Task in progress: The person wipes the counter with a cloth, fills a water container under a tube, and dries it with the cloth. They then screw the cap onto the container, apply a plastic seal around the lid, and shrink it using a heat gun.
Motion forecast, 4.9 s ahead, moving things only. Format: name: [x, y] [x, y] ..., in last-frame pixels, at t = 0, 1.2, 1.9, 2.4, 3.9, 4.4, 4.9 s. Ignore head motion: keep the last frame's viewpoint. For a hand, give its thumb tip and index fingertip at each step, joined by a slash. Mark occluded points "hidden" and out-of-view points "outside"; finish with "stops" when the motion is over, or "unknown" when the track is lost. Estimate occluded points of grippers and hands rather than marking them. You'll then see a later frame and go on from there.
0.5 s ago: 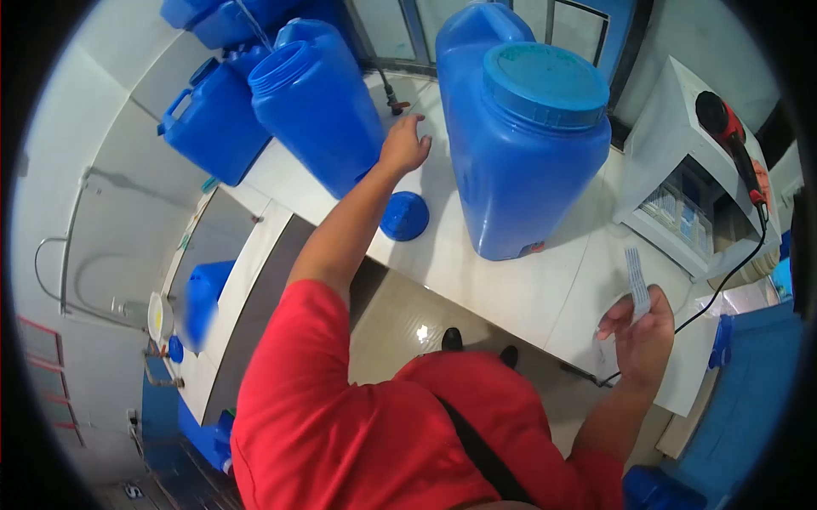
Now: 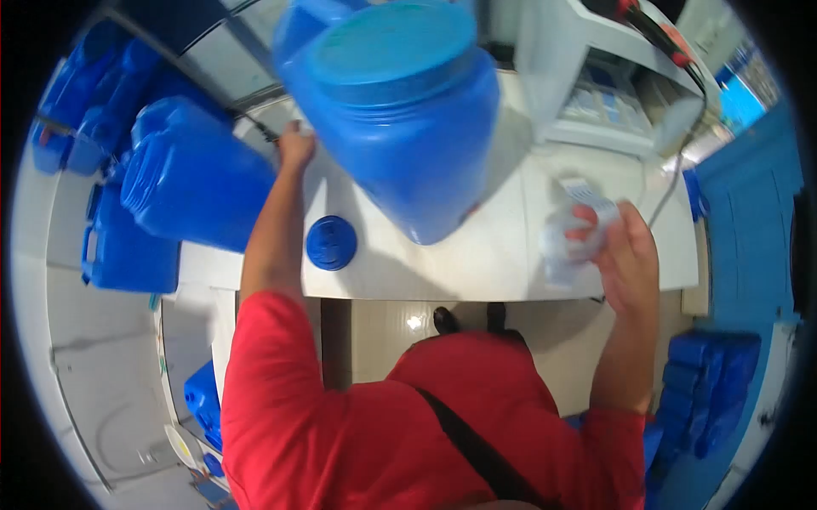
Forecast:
printed plastic seal band: [577, 229] [400, 28] [410, 84] [398, 81] [391, 85] [392, 74] [392, 74]
red and black heat gun: [645, 22] [645, 22] [630, 5] outside [651, 186] [640, 195] [631, 215]
left hand: [307, 130]/[292, 125] [349, 47]/[315, 55] [447, 20]/outside [422, 104]/[451, 4] [452, 74]/outside outside outside/[362, 5]
right hand: [616, 217]/[593, 207] outside/[448, 3] [627, 13]/outside [657, 3]/[653, 21] [651, 255]/[653, 247] [646, 261]/[649, 245] [650, 263]/[645, 261]

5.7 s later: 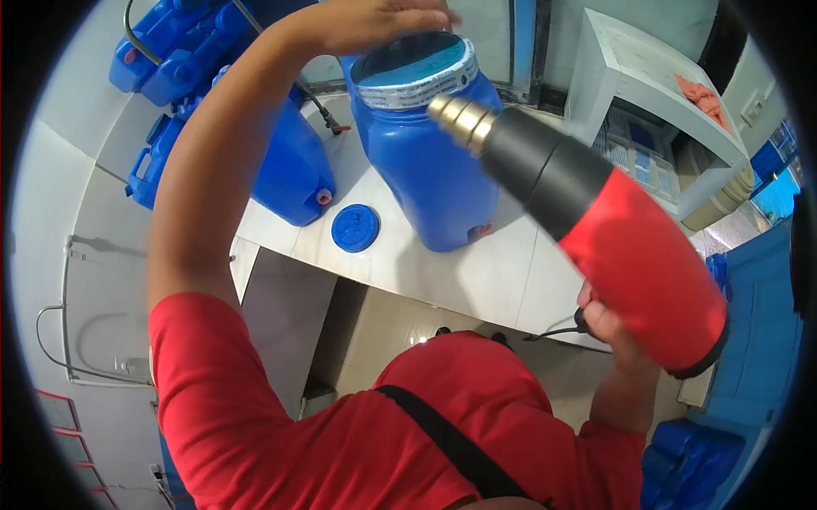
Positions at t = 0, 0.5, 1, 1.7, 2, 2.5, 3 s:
blue water container with teal lid: [424, 148] [424, 148] [424, 148] [424, 148] [446, 154] [436, 140] [431, 144]
printed plastic seal band: [415, 91] [415, 91] [433, 98] [442, 93] [464, 77] [438, 95] [394, 84]
red and black heat gun: [603, 229] [605, 234] [718, 119] [657, 57] stops
left hand: [453, 24]/[447, 5] [400, 24]/[403, 22] [461, 59]/[442, 29] [424, 108]/[419, 38] [481, 100]/[421, 45] [444, 119]/[417, 20] [400, 43]/[407, 33]
right hand: [614, 295]/[608, 285] [605, 299]/[605, 289] [724, 151]/[697, 124] [549, 9]/outside [439, 37]/[411, 34] [444, 17]/[425, 28] [505, 194]/[492, 189]

